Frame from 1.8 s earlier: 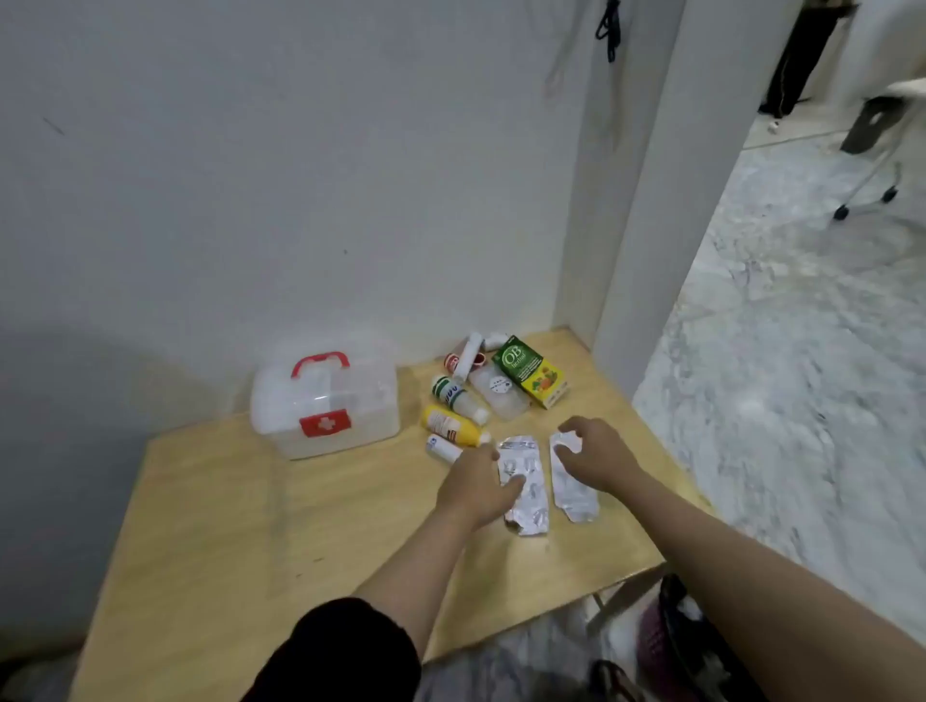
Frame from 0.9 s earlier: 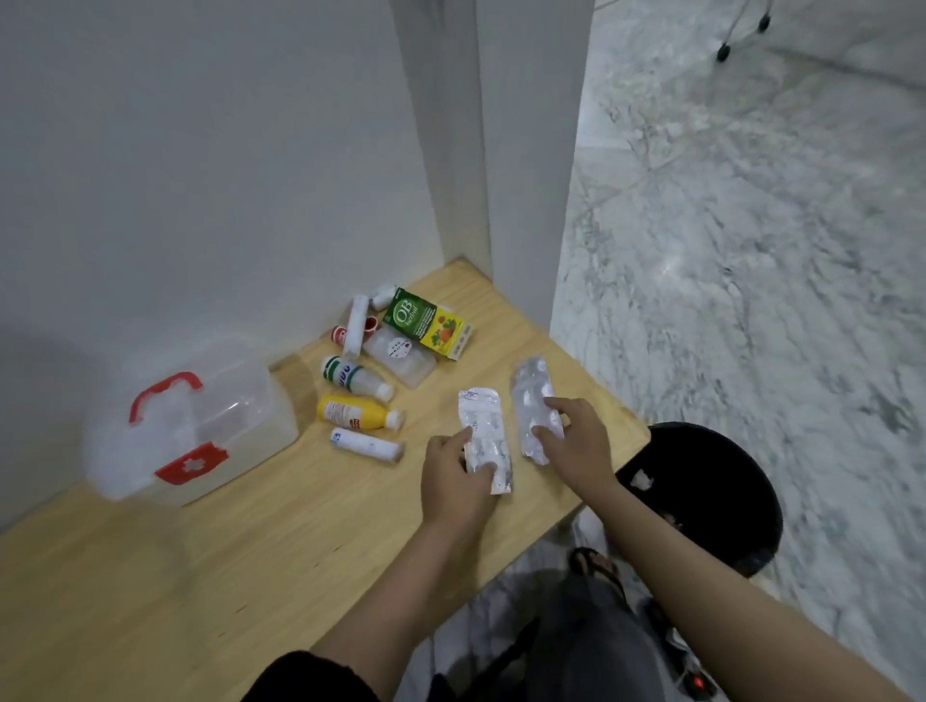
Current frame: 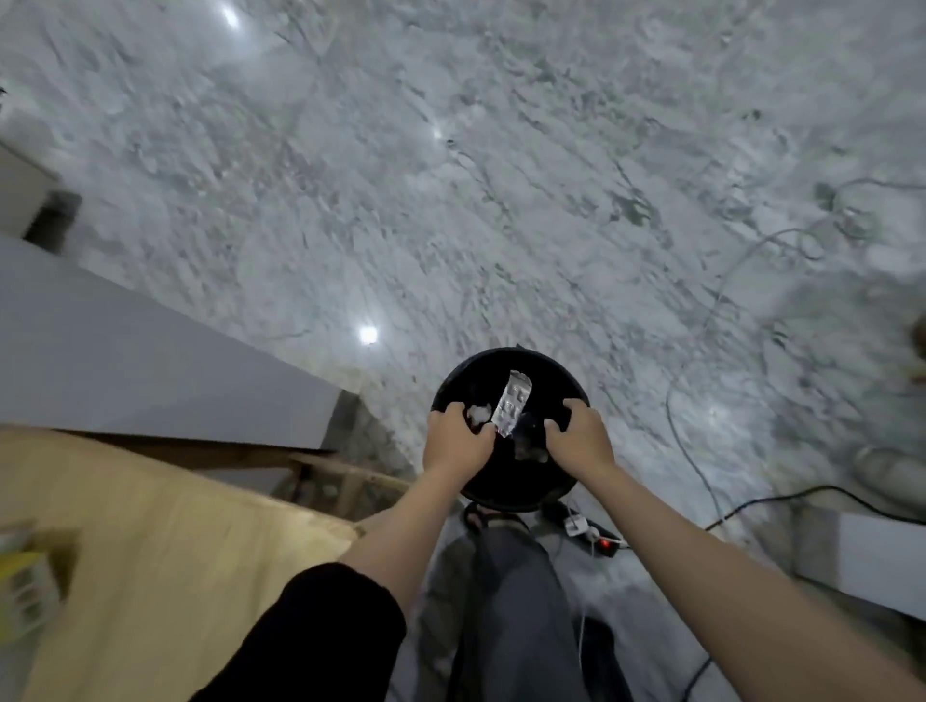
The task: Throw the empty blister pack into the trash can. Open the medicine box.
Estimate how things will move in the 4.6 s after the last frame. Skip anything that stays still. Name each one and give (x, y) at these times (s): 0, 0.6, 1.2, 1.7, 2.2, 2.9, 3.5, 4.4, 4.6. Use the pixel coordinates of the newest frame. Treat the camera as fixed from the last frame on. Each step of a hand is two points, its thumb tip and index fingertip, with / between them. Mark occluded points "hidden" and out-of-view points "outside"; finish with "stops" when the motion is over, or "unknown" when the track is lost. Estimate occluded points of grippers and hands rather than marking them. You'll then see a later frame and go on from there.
left hand: (491, 419)/(462, 401) (164, 499)/(123, 451) outside outside outside outside outside outside outside
right hand: (548, 416)/(568, 398) (251, 420)/(258, 378) outside outside outside outside outside outside outside

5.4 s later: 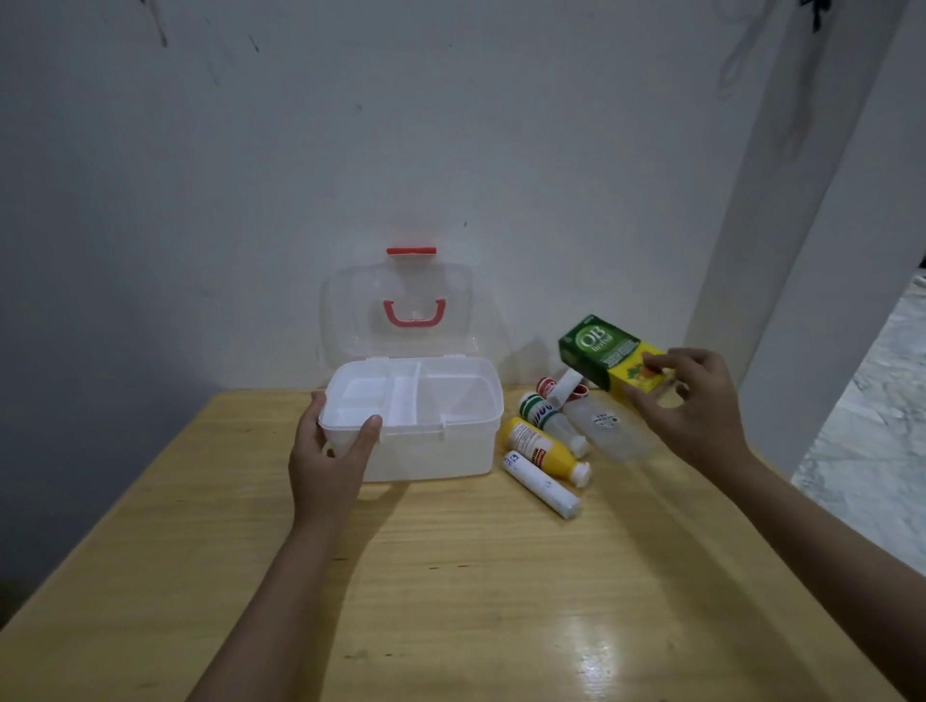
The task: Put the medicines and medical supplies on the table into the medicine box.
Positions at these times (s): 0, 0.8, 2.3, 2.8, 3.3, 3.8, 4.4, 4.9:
green and yellow medicine carton: (615, 359) (445, 392) (432, 408) stops
clear flat bottle with round sticker: (608, 427) hidden (605, 424) (618, 403) (464, 382) (434, 392) (456, 406) (456, 406)
right hand: (628, 391)/(646, 363) (440, 373)/(446, 357) (605, 453)/(621, 438) (627, 433)/(641, 425) (491, 385)/(499, 372) (453, 397)/(451, 386) (450, 372)/(451, 362) (631, 406)/(631, 390)

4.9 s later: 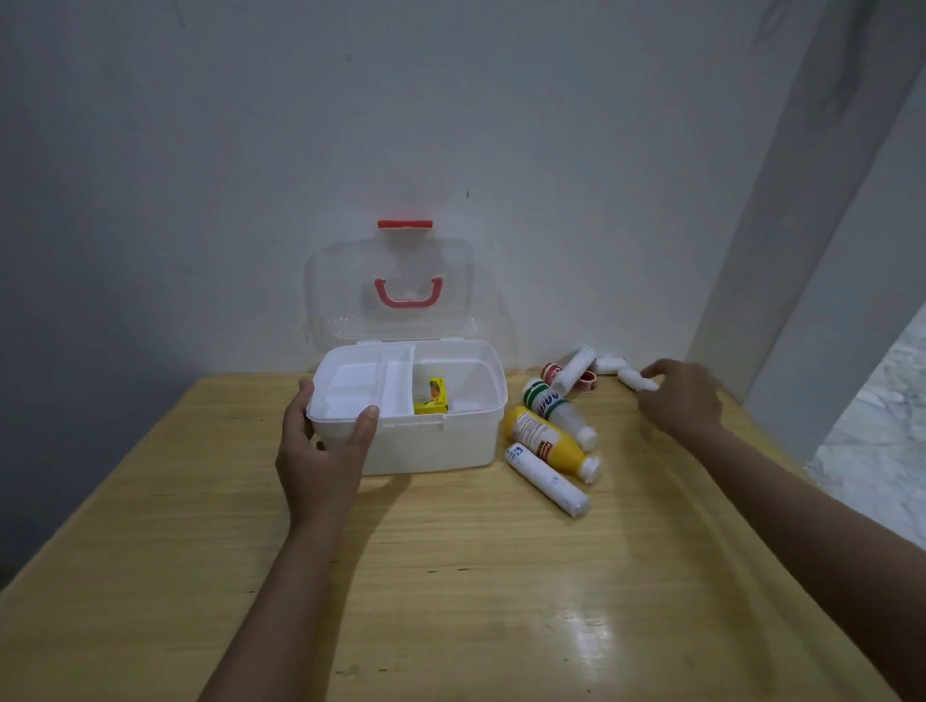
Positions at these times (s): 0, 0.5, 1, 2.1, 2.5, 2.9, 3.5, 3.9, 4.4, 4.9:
long white gauze roll: (641, 384) (647, 389) (592, 358) (589, 329) (490, 327) (468, 376) (468, 367) stops
long white gauze roll: (574, 371) (574, 371) (574, 371) (580, 343) (496, 349) (447, 373) stops
white bottle with green label: (558, 412) (558, 412) (558, 412) (558, 412) (558, 412) (558, 412) (558, 412) (558, 410) (549, 331) (466, 383)
right hand: (643, 395)/(643, 377) (660, 407)/(657, 390) (575, 378)/(577, 373) (586, 364)/(595, 337) (531, 335)/(522, 316) (473, 353)/(461, 344) (549, 378)/(553, 369) (578, 436)/(586, 427) (600, 318)/(598, 306) (473, 348)/(477, 345)

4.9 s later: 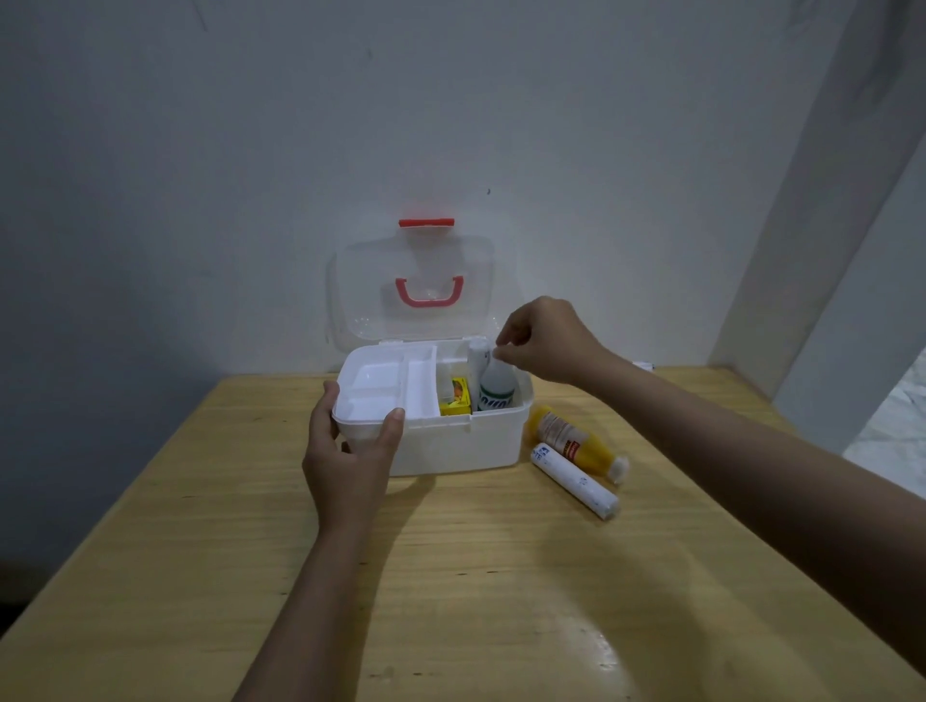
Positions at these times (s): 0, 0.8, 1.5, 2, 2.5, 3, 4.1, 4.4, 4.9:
yellow bottle with white cap: (576, 443) (574, 439) (488, 382) (465, 396) stops
long white gauze roll with blue print: (573, 481) (573, 481) (573, 481) (573, 481) (573, 477) (519, 351) (418, 384) stops
red and white tape roll: (618, 382) (618, 382) (618, 382) (618, 382) (618, 382) hidden (614, 378) (593, 376) hidden
left hand: (395, 412)/(333, 378) (393, 411)/(332, 380) (394, 412)/(332, 381) (395, 412)/(332, 380) (393, 410)/(330, 381) (397, 411)/(333, 380) (400, 411)/(358, 361) stops
right hand: (497, 348)/(501, 344) (605, 470)/(608, 454) (506, 362)/(508, 339) (474, 387)/(476, 367) (581, 494)/(578, 475) (539, 374)/(540, 376) (611, 379)/(620, 371) (581, 383)/(586, 374) (552, 371)/(560, 363)

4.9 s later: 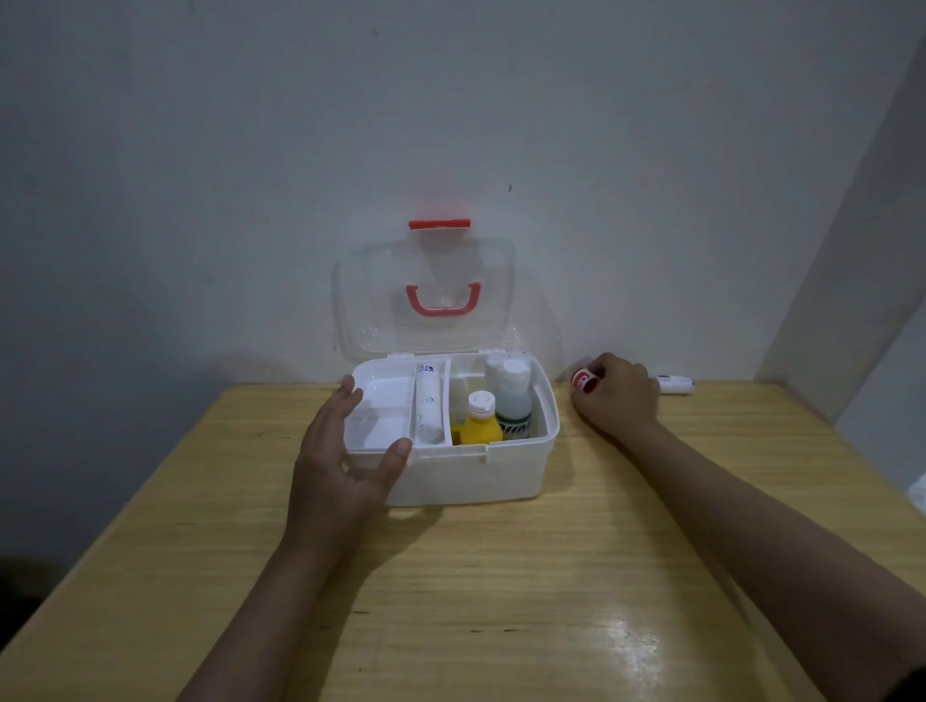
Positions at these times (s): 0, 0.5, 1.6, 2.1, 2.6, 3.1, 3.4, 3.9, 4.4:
red and white tape roll: hidden hidden (602, 400) (598, 402) (590, 344) (408, 358) (394, 380) stops
red and white tape roll: (584, 381) (575, 399) (575, 400) (574, 402) (563, 344) (377, 366) (365, 391) stops
left hand: (409, 439)/(366, 384) (406, 441)/(366, 385) (407, 435)/(366, 389) (404, 437)/(366, 389) (406, 440)/(365, 391) (407, 441)/(343, 381) (384, 445)/(342, 405) (380, 453)/(354, 449) (378, 448)/(354, 448)
right hand: (578, 386)/(588, 377) (555, 410)/(576, 398) (595, 407)/(598, 395) (579, 404)/(574, 392) (569, 353)/(564, 339) (388, 369)/(376, 353) (377, 391)/(366, 376) (499, 328)/(495, 321) (679, 382)/(670, 378)

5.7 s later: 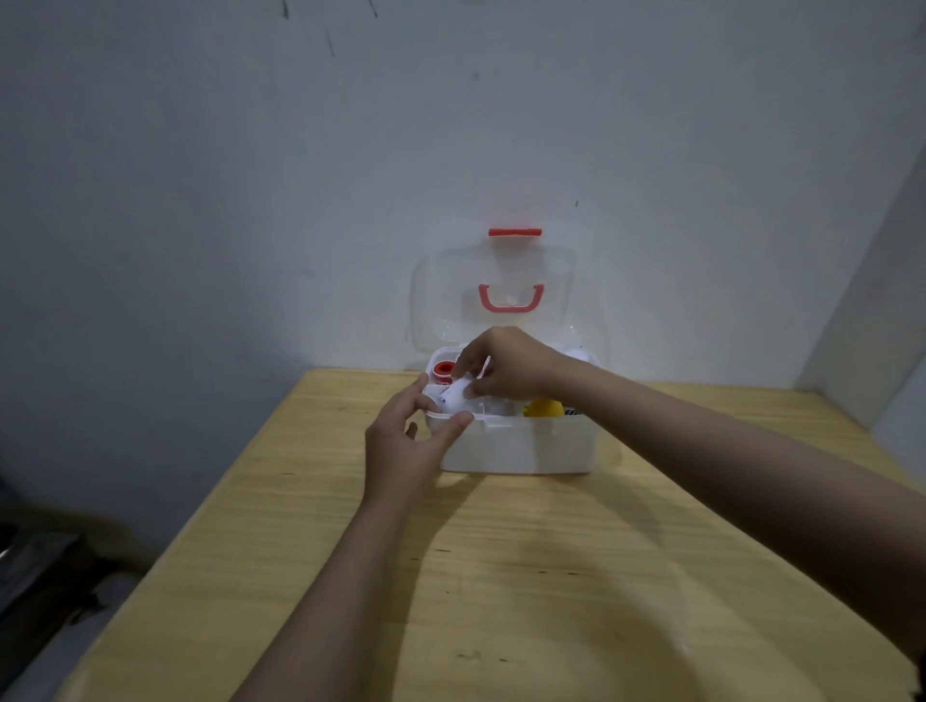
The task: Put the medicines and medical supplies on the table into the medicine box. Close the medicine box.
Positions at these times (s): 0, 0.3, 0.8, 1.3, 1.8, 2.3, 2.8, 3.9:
translucent medicine box with red handle: (512, 410) (512, 410) (518, 398) (517, 401) (521, 406) (519, 409) (518, 409) (519, 375)
left hand: (467, 419)/(441, 420) (464, 419)/(441, 417) (468, 416)/(437, 392) (493, 401)/(407, 324) (488, 393)/(460, 365) (481, 397)/(461, 362) (477, 398)/(457, 364) (485, 360)/(470, 329)
right hand: (466, 391)/(453, 369) (523, 280)/(529, 251) (558, 253)/(568, 242) (566, 368)/(578, 337) (569, 403)/(576, 385) (553, 362)/(566, 376) (529, 428)/(555, 369) (533, 384)/(557, 341)

